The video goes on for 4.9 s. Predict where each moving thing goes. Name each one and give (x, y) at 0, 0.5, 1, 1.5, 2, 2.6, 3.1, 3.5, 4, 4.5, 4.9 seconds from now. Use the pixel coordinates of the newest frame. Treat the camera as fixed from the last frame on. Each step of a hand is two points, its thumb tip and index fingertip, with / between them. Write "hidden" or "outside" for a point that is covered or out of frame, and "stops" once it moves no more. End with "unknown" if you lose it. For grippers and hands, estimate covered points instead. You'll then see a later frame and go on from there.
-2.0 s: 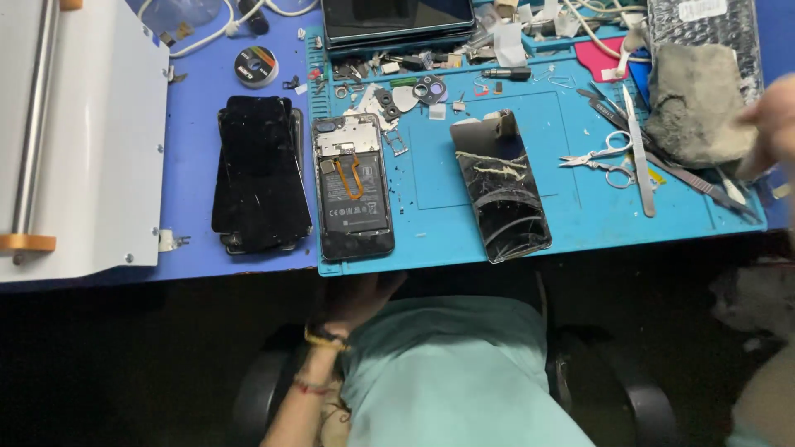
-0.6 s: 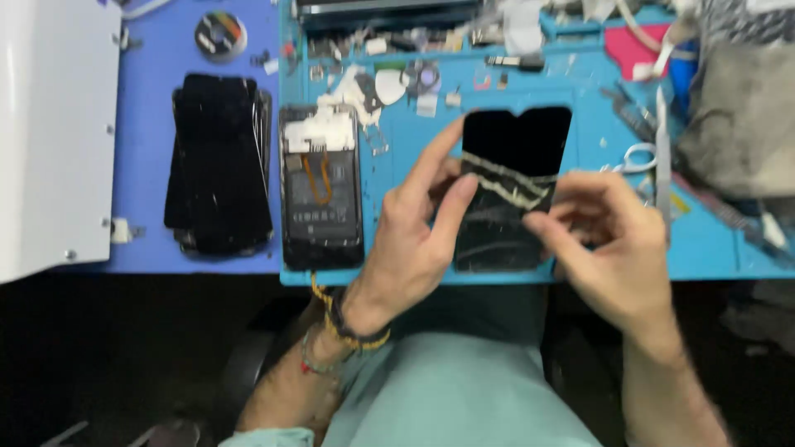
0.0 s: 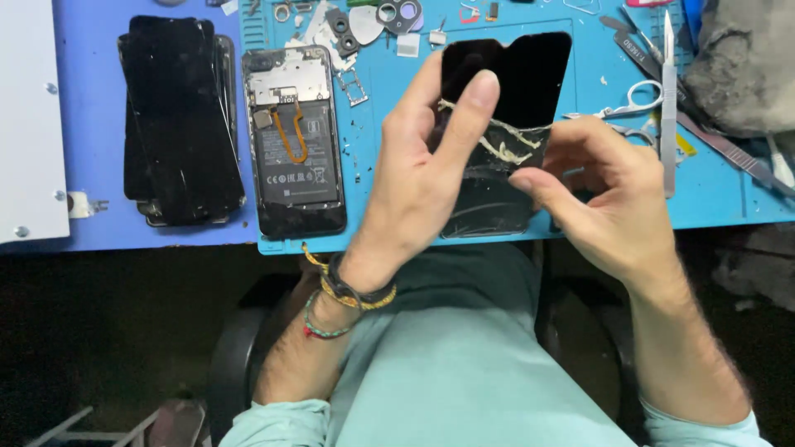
left hand: (488, 89)/(504, 55) (494, 106)/(480, 88) (515, 128)/(473, 97) (531, 113)/(484, 95) (527, 110)/(487, 70) (517, 115)/(485, 76) (501, 126)/(480, 78) (507, 111)/(477, 97) (506, 109)/(482, 77) (494, 125)/(472, 65) (505, 120)/(474, 94)
right hand: (514, 179)/(539, 148) (541, 112)/(551, 123) (544, 109)/(546, 141) (557, 129)/(541, 133) (543, 129)/(530, 130) (533, 123)/(531, 145) (530, 120)/(545, 155) (539, 132)/(530, 140) (524, 134)/(512, 126) (533, 124)/(542, 164) (547, 108)/(538, 124)

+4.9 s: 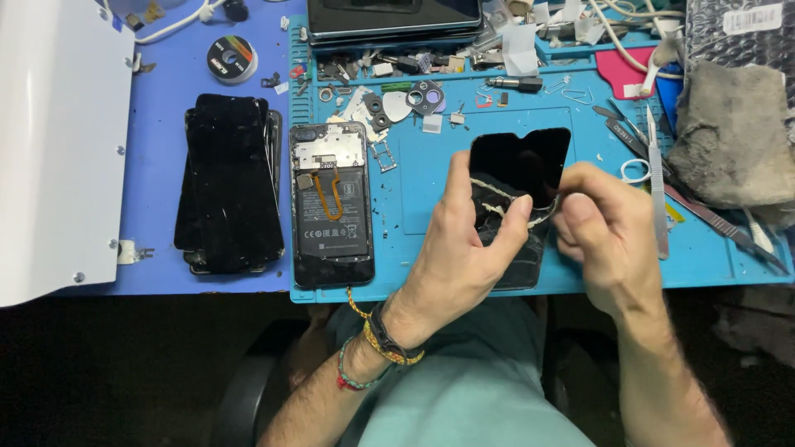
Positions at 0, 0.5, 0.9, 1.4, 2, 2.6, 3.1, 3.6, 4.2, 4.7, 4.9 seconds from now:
left hand: (527, 203)/(500, 180) (522, 205)/(497, 175) (516, 217)/(495, 159) (526, 206)/(501, 155) (542, 209)/(500, 170) (536, 212)/(505, 161) (515, 208)/(490, 156) (515, 195)/(489, 146) (491, 192)/(484, 172) (492, 206)/(477, 197) (501, 199)/(481, 202)
right hand: (562, 195)/(551, 203) (590, 169)/(563, 172) (541, 203)/(555, 229) (553, 219)/(537, 215) (558, 204)/(555, 233) (552, 200)/(563, 240) (554, 204)/(556, 237) (537, 215)/(517, 196) (518, 213)/(510, 185) (523, 205)/(515, 193) (516, 208)/(512, 189)

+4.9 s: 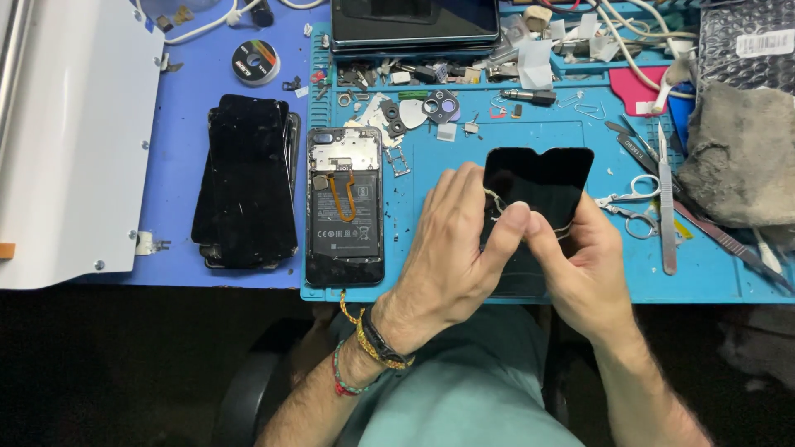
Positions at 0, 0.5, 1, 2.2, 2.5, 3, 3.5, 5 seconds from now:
black phone display panel with peeling adhesive: (529, 222) (533, 222) (534, 223) (544, 231) (535, 230) (541, 233) (548, 233) (556, 233)
left hand: (519, 208)/(497, 210) (506, 209)/(496, 203) (501, 215)/(493, 205) (512, 205)/(493, 217) (495, 207)/(490, 219) (475, 221)/(505, 201) (509, 210)/(506, 211) (535, 208)/(518, 225)
right hand: (531, 218)/(527, 199) (534, 214)/(534, 214) (550, 220)/(535, 203) (532, 219)/(553, 207) (527, 218)/(546, 201) (529, 219)/(558, 202) (544, 222)/(580, 203) (556, 224)/(595, 212)

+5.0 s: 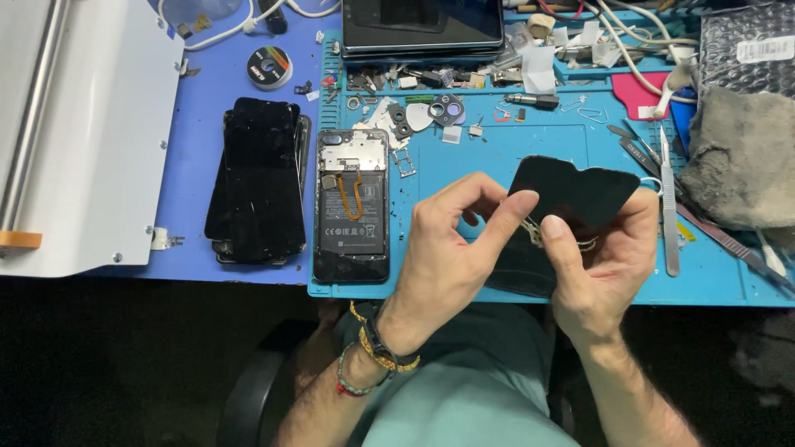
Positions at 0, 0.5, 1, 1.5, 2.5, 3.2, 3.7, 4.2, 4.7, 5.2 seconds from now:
black phone display panel with peeling adhesive: (553, 228) (549, 221) (540, 227) stops
left hand: (532, 203)/(515, 220) (510, 207)/(522, 182) (508, 212)/(500, 209) (517, 211)/(497, 192) (504, 232)/(499, 187) (510, 215)/(496, 223) (510, 225)/(500, 215) (520, 234)/(504, 213) (533, 225)/(512, 212) (530, 227)/(524, 205)
right hand: (553, 221)/(592, 209) (552, 209)/(586, 202) (540, 214)/(566, 209) (539, 215)/(553, 211) (546, 222)/(555, 206) (530, 240)/(534, 203) (532, 224)/(532, 200) (566, 224)/(543, 202) (553, 235)/(530, 201) (556, 234)/(537, 210)

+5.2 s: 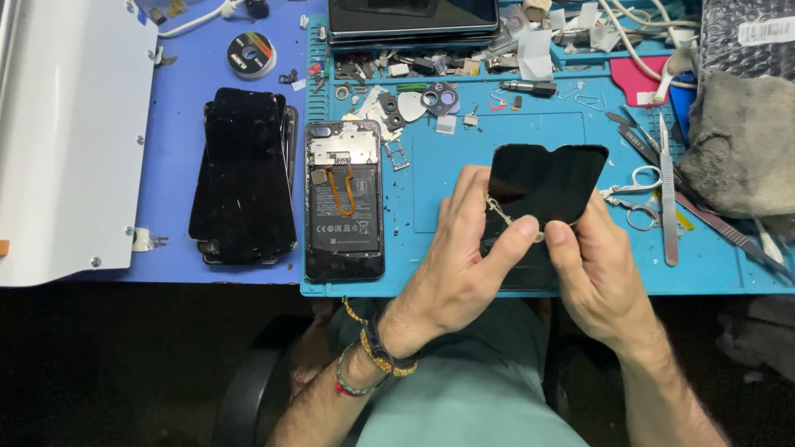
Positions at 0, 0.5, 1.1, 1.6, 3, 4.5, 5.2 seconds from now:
black phone display panel with peeling adhesive: (538, 219) (537, 218) (548, 221) (547, 218) (548, 219) (552, 225) (556, 224)
left hand: (533, 222)/(524, 199) (544, 228)/(526, 228) (561, 233)/(533, 233) (559, 243)/(545, 218) (542, 239)/(538, 194) (513, 207)/(509, 220) (523, 207)/(518, 220)
right hand: (558, 229)/(537, 203) (601, 238)/(565, 230) (595, 228)/(589, 248) (577, 224)/(593, 253) (568, 232)/(572, 250) (550, 222)/(557, 209) (553, 224)/(560, 201)

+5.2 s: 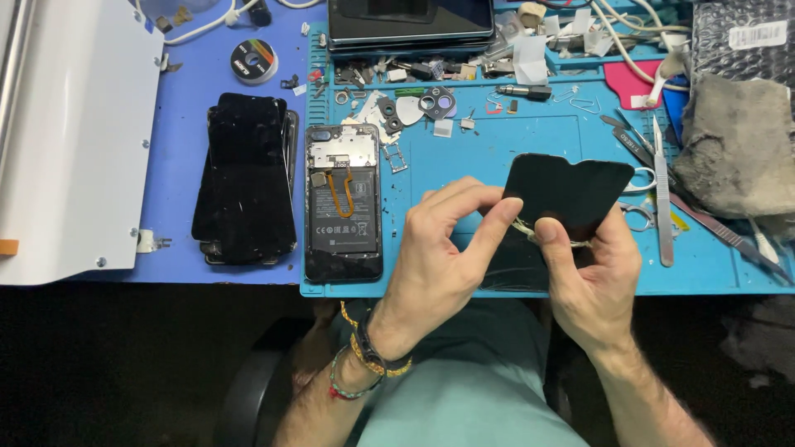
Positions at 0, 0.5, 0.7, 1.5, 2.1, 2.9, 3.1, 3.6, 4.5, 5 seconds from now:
left hand: (516, 207)/(512, 220) (518, 217)/(531, 198) (535, 208)/(523, 223) (523, 208)/(519, 220) (525, 201)/(521, 221) (521, 211)/(520, 220) (523, 222)/(527, 212) (521, 227)/(520, 206) (530, 254)/(530, 225) (529, 231)/(490, 251)
right hand: (548, 225)/(555, 203) (560, 221)/(566, 219) (559, 223)/(565, 209) (557, 218)/(563, 206) (558, 221)/(566, 210) (541, 226)/(556, 195) (538, 231)/(556, 200) (537, 229)/(552, 201) (558, 225)/(560, 216) (545, 239)/(556, 202)

